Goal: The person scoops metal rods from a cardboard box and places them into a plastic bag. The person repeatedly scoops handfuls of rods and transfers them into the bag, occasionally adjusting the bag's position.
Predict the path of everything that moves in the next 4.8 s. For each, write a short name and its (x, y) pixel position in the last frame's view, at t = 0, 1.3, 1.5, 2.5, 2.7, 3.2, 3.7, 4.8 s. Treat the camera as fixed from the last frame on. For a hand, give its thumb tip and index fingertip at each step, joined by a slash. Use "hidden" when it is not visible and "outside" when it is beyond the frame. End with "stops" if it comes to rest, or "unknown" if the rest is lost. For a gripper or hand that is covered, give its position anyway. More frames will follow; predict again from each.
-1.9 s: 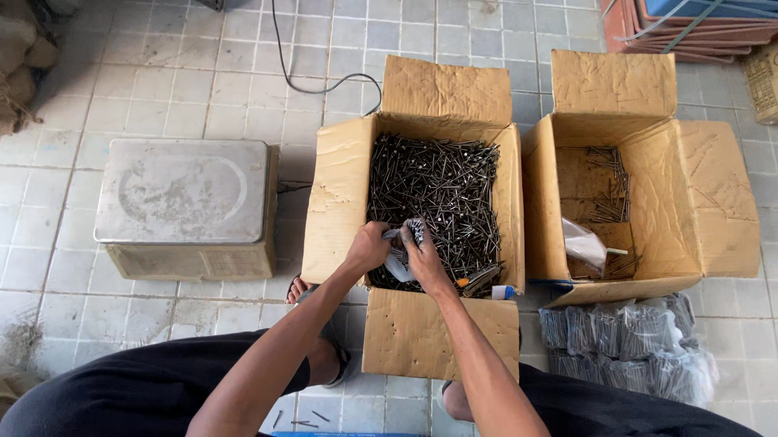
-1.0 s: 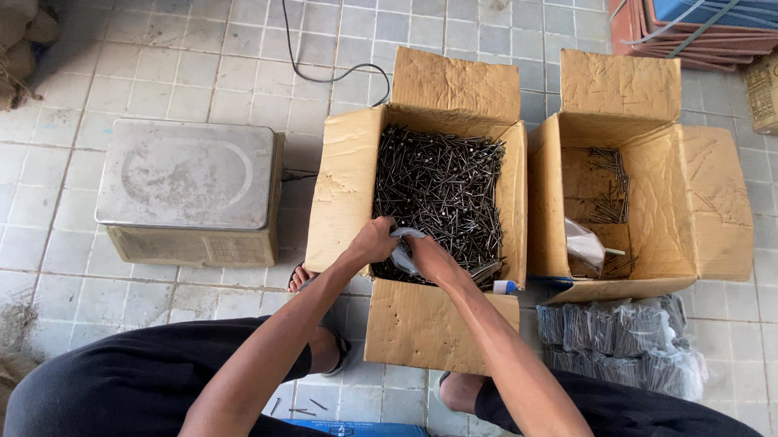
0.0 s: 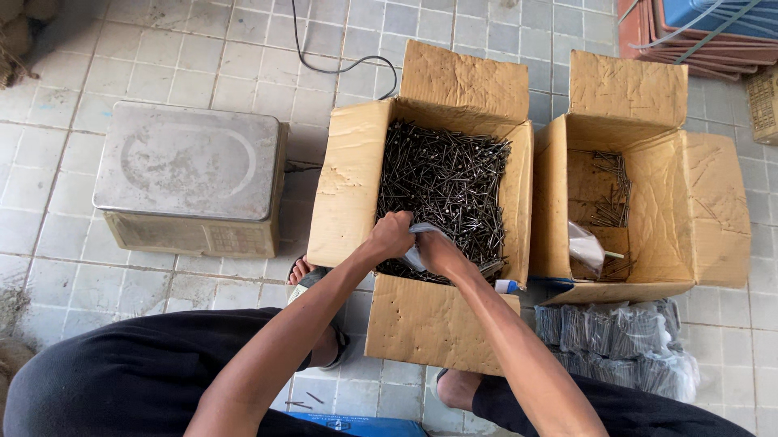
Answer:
left hand: (411, 241)/(410, 226) (402, 247)/(413, 229) (404, 250)/(410, 226) (401, 252)/(401, 239) (400, 255)/(398, 241) (399, 243)/(404, 233) (402, 248)/(401, 242) (411, 208)/(400, 226)
right hand: (421, 252)/(415, 255) (389, 256)/(396, 263) (392, 250)/(393, 260) (443, 250)/(451, 247) (430, 268)/(434, 261) (453, 258)/(448, 252) (454, 256)/(451, 252) (409, 207)/(422, 186)

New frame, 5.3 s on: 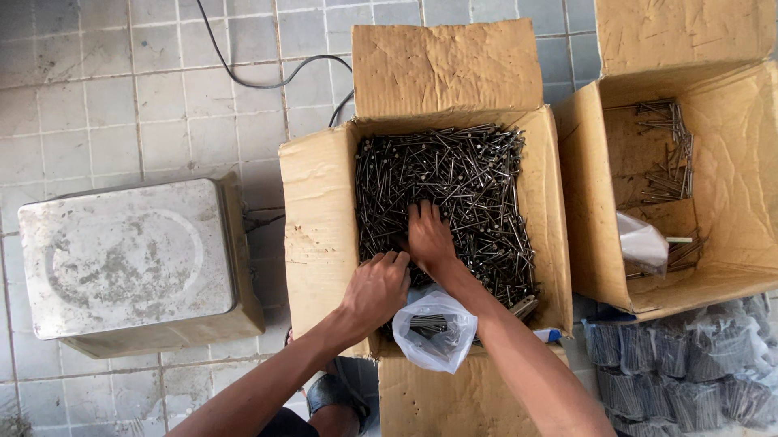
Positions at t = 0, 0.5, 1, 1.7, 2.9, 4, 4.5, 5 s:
bunch of metal nails: hidden hidden hidden hidden (424, 216) (479, 215) (481, 219) (477, 225)
left hand: (406, 277)/(405, 271) (398, 280)/(397, 268) (392, 286)/(395, 279) (392, 284)/(393, 281) (402, 271)/(399, 271) (493, 208)/(467, 202) (472, 202)/(480, 192) (472, 191)/(484, 201)
right hand: (403, 247)/(413, 215) (409, 231)/(411, 217) (411, 229)/(413, 220) (410, 238)/(405, 227) (440, 241)/(434, 223) (488, 231)/(478, 232) (482, 232)/(467, 222) (477, 243)/(452, 249)

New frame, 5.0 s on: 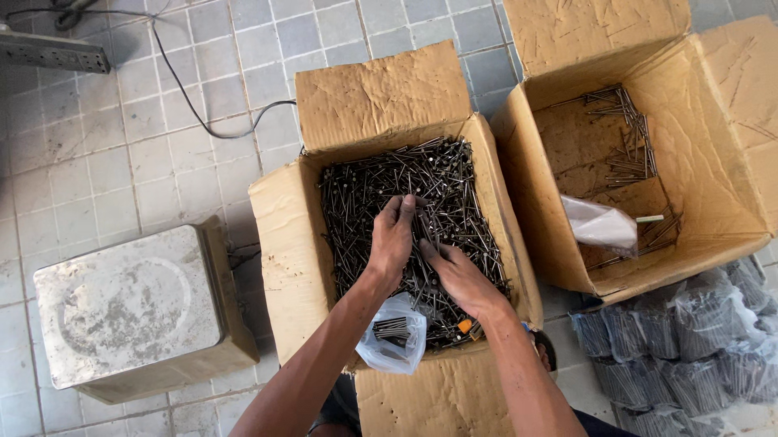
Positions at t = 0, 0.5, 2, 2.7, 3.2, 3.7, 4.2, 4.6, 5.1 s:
bunch of metal nails: (422, 231) (419, 237) (432, 230) (461, 215) (468, 219) (459, 226) (456, 225) (455, 221) (464, 212)
left hand: (410, 201)/(426, 208) (415, 202)/(426, 214) (426, 202)/(442, 199) (435, 228)/(447, 264) (427, 249)/(435, 238) (414, 244)/(421, 236) (409, 229)/(411, 217) (420, 226)/(423, 222) (394, 211)/(432, 219)
right hand: (420, 248)/(405, 256) (408, 253)/(399, 251) (412, 260)/(413, 251) (448, 205)/(444, 225) (462, 205)/(457, 221) (466, 207)/(460, 216) (463, 208)/(451, 213) (452, 196)/(446, 206) (458, 197)/(440, 202)

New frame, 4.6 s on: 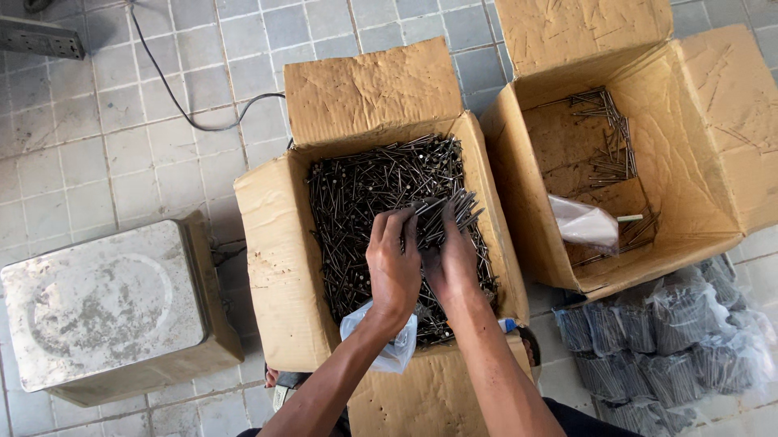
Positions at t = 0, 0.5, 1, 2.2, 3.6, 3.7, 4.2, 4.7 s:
bunch of metal nails: (446, 217) (456, 208) (444, 206) (453, 214) (419, 235) (427, 229) (448, 235) (433, 305)
left hand: (412, 223)/(415, 218) (385, 207)/(423, 215) (406, 200)/(437, 215) (405, 198)/(422, 218) (395, 205)/(441, 203) (394, 205)/(434, 207) (391, 210)/(434, 218) (379, 335)/(374, 296)
right hand: (444, 193)/(437, 202) (450, 193)/(432, 198) (404, 206)/(417, 203) (432, 195)/(419, 215) (384, 236)/(402, 234) (394, 222)/(398, 238) (430, 222)/(418, 237) (422, 289)/(412, 298)

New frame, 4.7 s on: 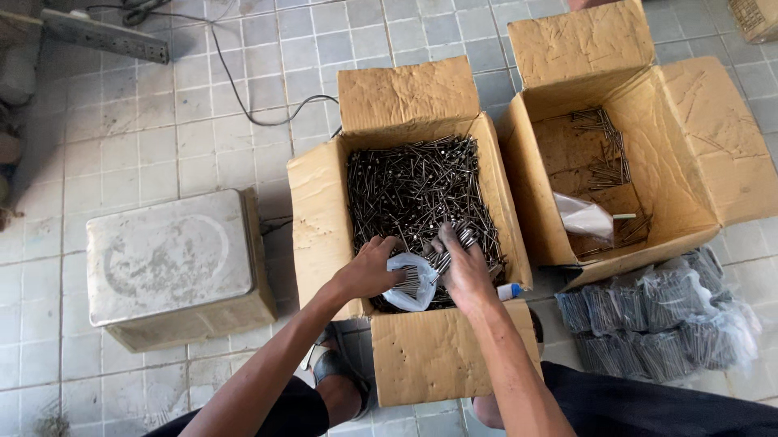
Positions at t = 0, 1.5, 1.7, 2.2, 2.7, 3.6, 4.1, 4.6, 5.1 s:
bunch of metal nails: (455, 246) hidden hidden hidden hidden (406, 281) stops
left hand: (407, 278)/(403, 252) (397, 284)/(395, 280) (398, 290)/(397, 283) (405, 284)/(403, 277) (402, 276)/(402, 273) (383, 294)/(386, 281) (387, 281)/(384, 273) (390, 289)/(390, 280) (381, 282)/(382, 279)
right hand: (446, 231)/(437, 242) (410, 298)/(406, 291) (391, 289)/(396, 288) (409, 285)/(411, 285) (403, 276)/(403, 280) (431, 300)/(429, 294) (444, 293)/(439, 290) (444, 283)/(443, 281) (435, 270)/(439, 270)

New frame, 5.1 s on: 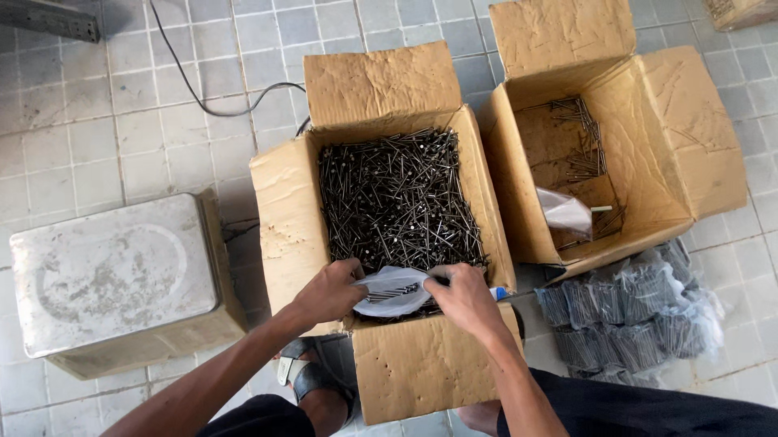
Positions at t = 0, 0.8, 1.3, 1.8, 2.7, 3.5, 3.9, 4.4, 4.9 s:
translucent plastic bag: (393, 291) (388, 284) (229, 282) (104, 312) (100, 301) (118, 300) (198, 296) (438, 263) (420, 276)
bunch of metal nails: (391, 293) (279, 302) (185, 309) (122, 324) (19, 348) (92, 318) (172, 311) hidden hidden
left hand: (361, 294)/(362, 289) (353, 296)/(351, 284) (152, 317)/(159, 304) outside/(0, 349) outside (60, 339)/(56, 330) (132, 334)/(136, 312) (409, 287)/(411, 282) (394, 285)/(393, 275)
right hand: (421, 282)/(424, 280) (422, 292)/(419, 279) (241, 291)/(258, 293) (120, 309)/(138, 315) (159, 281)/(173, 276) (147, 287)/(149, 282) (235, 281)/(245, 287) (481, 261)/(470, 248) (455, 275)/(448, 266)

